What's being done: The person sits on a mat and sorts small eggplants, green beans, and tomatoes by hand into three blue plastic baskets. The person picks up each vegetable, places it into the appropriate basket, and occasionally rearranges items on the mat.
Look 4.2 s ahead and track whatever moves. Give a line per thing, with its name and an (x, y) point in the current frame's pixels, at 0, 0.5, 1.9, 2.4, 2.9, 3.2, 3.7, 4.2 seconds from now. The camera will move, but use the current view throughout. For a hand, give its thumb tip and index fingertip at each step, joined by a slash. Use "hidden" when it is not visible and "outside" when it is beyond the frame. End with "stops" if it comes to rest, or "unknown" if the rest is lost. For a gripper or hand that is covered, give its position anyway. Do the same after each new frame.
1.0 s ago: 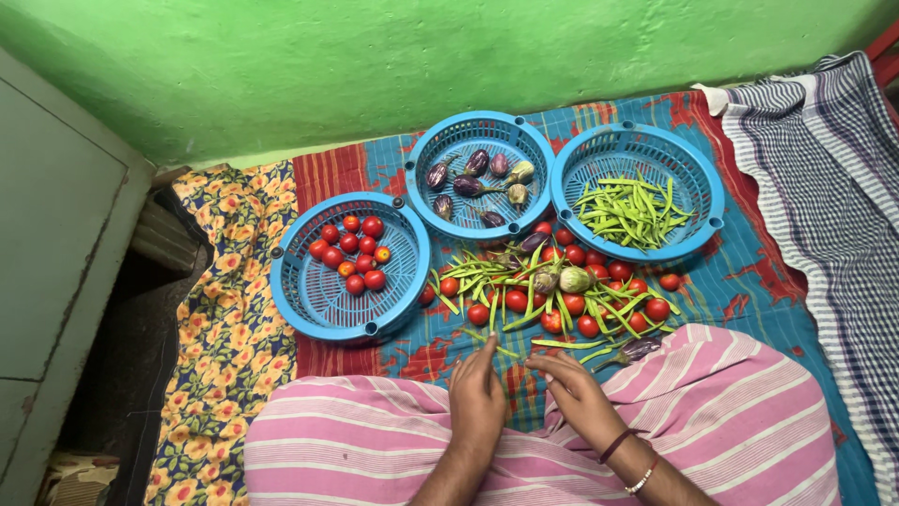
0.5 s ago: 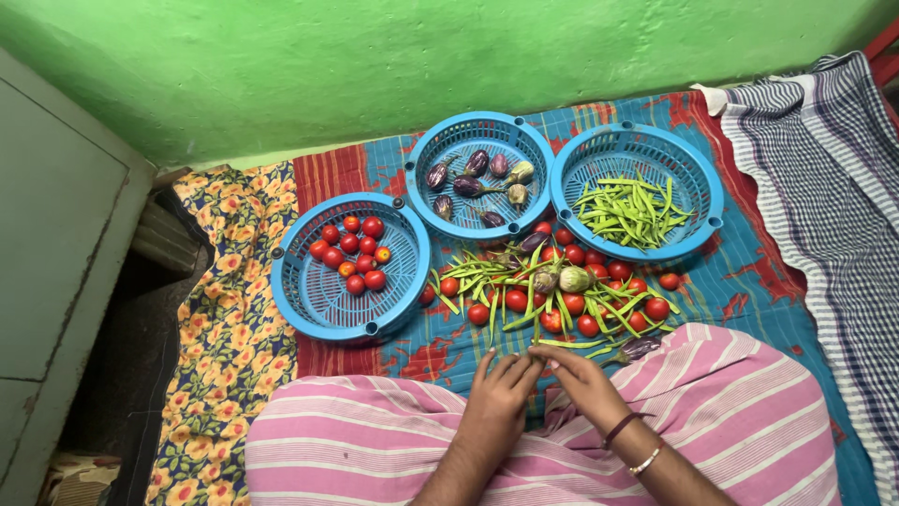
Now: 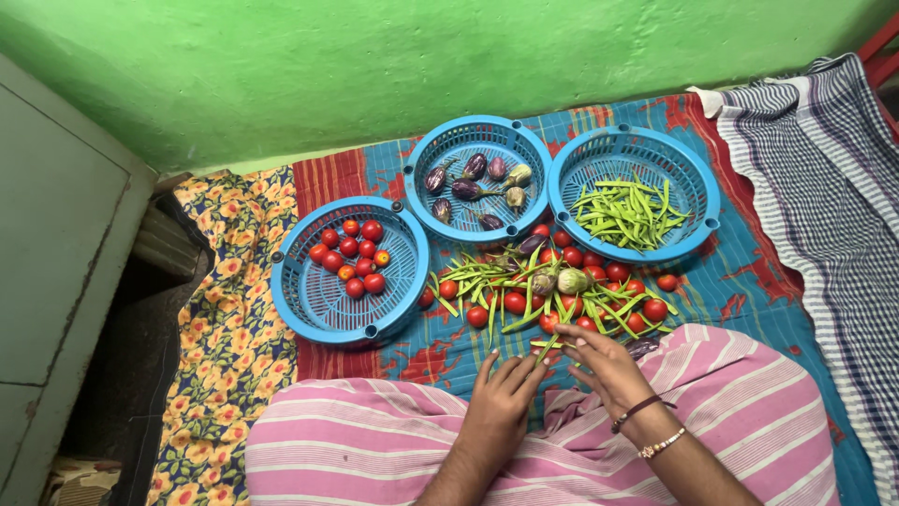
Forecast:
light green bean: (562, 344) (562, 344) (558, 347) (556, 349) (541, 356) (527, 349) (519, 346) (537, 341)
left hand: (521, 398)/(544, 360) (524, 397)/(542, 358) (502, 394)/(506, 376) (503, 406)/(505, 378) (500, 403)/(508, 374) (508, 390)/(513, 364) (514, 375)/(522, 341) (523, 389)/(533, 353)
right hand: (576, 340)/(559, 328) (564, 358)/(546, 347) (594, 378)/(576, 359) (596, 371)/(574, 355) (585, 387)/(558, 367) (573, 384)/(544, 363) (545, 382)/(524, 358) (552, 366)/(532, 343)

